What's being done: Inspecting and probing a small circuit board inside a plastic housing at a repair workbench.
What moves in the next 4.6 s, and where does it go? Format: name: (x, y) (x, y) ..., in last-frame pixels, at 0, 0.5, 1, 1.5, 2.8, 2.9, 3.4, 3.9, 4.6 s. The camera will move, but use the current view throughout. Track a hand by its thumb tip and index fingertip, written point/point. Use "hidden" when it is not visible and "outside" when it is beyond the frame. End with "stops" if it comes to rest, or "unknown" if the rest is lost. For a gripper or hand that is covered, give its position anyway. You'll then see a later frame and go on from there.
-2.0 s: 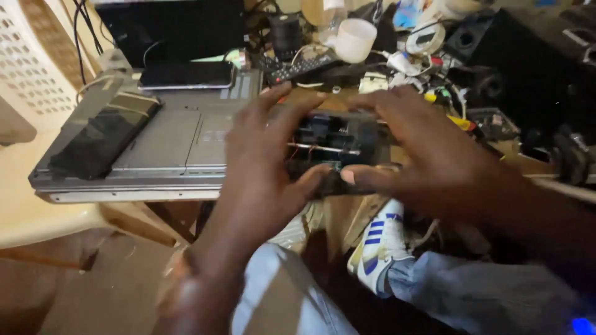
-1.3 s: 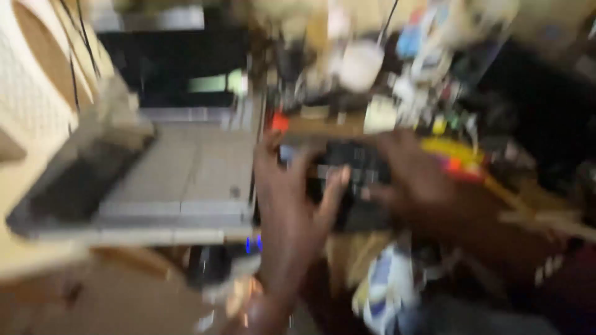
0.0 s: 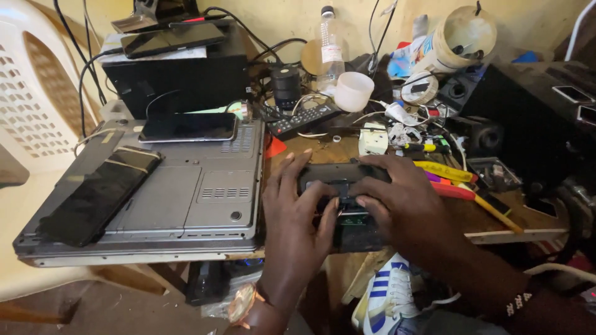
small green circuit board: (352, 221) (348, 217) (345, 214) (342, 212) (337, 211) (341, 209) (352, 191) (346, 192) (344, 179)
black plastic speaker housing: (341, 191) (341, 190) (339, 188) (336, 191) (338, 187) (337, 186) (337, 178) (335, 174) (334, 172)
left hand: (335, 199)/(333, 196) (352, 210)/(346, 198) (336, 202)/(329, 204) (340, 214)/(325, 204) (324, 195)/(330, 197) (325, 196)/(331, 195) (322, 205)/(331, 180) (331, 208)/(335, 180) (322, 189)/(326, 178)
right hand: (363, 202)/(354, 195) (361, 200)/(354, 195) (351, 219)/(356, 201) (367, 212)/(363, 197) (340, 224)/(351, 203) (341, 221)/(347, 202) (385, 175)/(372, 166) (376, 177)/(366, 169) (367, 187)/(357, 174)

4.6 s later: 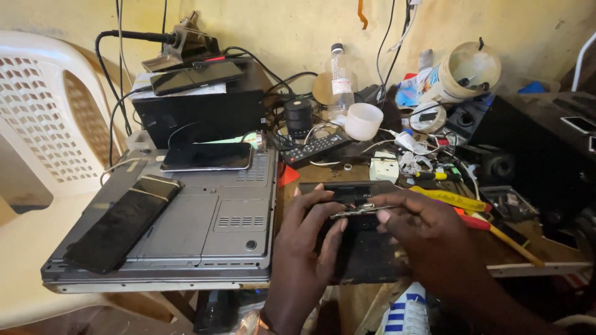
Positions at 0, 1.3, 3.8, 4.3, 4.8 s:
small green circuit board: (361, 211) (359, 212) (350, 201) (352, 210) (356, 220)
right hand: (383, 218)/(372, 204) (380, 232)/(372, 196) (381, 195)/(379, 190) (377, 202)/(373, 197) (379, 204)/(361, 202)

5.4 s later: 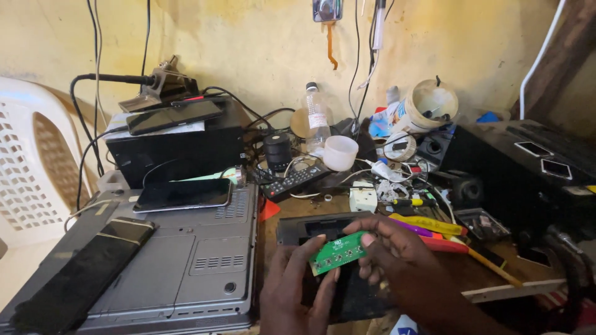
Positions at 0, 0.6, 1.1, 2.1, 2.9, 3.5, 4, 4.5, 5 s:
small green circuit board: (338, 253) (336, 248) (336, 246) (335, 255) (332, 258) stops
left hand: (334, 270)/(324, 238) (322, 263)/(319, 236) (319, 261)/(317, 228) (321, 270)/(321, 241) (317, 261)/(318, 261) (320, 265)/(324, 265) (320, 268)/(327, 267) (323, 269)/(333, 266) (321, 269)/(327, 266)
right hand: (364, 235)/(347, 234) (360, 247)/(350, 225) (355, 257)/(345, 228) (357, 264)/(341, 243) (349, 263)/(351, 246) (351, 262)/(349, 259) stops

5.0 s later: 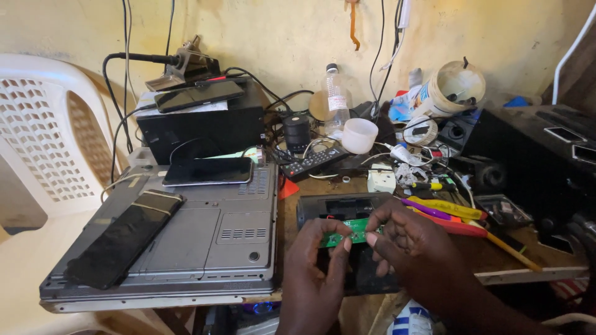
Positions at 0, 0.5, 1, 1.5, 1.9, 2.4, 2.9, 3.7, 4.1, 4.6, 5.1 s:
small green circuit board: (350, 234) (350, 229) (356, 227) (354, 226) (354, 219) (353, 227) (366, 224) (350, 232) (351, 233) (354, 235) (357, 237)
left hand: (343, 237)/(348, 236) (336, 235)/(340, 214) (347, 242)/(337, 209) (342, 242)/(341, 214) (339, 234)/(345, 220) (342, 243)/(339, 204) (345, 257)/(329, 195) (335, 233)/(343, 226) (336, 231)/(340, 219) (342, 239)/(342, 228) (329, 230)/(345, 226)
right hand: (368, 239)/(369, 236) (372, 238)/(365, 217) (376, 234)/(370, 211) (375, 239)/(370, 202) (378, 227)/(374, 201) (388, 229)/(369, 208) (372, 242)/(369, 209) (385, 236)/(377, 213) (383, 220)/(375, 211) (379, 237)/(363, 220) (371, 238)/(369, 226)

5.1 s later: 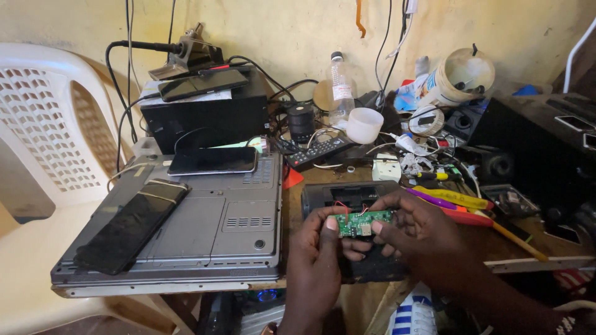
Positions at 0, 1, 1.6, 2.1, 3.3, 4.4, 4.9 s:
small green circuit board: (360, 224) (354, 237) (359, 233) stops
left hand: (333, 217)/(348, 213) (355, 224)/(356, 230) (345, 220)/(353, 227) (344, 228)/(350, 225) (349, 233)/(353, 223) (342, 221)/(354, 224) (338, 228)/(353, 225)
right hand: (374, 225)/(372, 214) (376, 223)/(377, 223) (384, 216)/(372, 218) (382, 224)/(372, 220) (386, 221)/(370, 220) (379, 228)/(367, 226) (384, 226)/(367, 226)

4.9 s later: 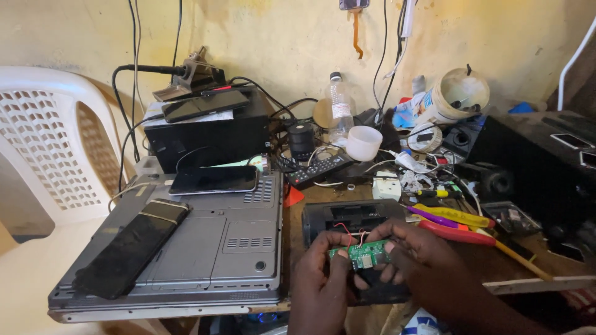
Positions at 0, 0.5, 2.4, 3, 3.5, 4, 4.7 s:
small green circuit board: (360, 255) (359, 256) (371, 242) (369, 242) (368, 245) (366, 248) (362, 252)
right hand: (387, 247)/(369, 247) (386, 247)/(370, 247) (406, 231)/(387, 231) (401, 230)/(384, 230) (399, 228)/(383, 228) (395, 233)/(377, 234) (378, 249)/(368, 237)

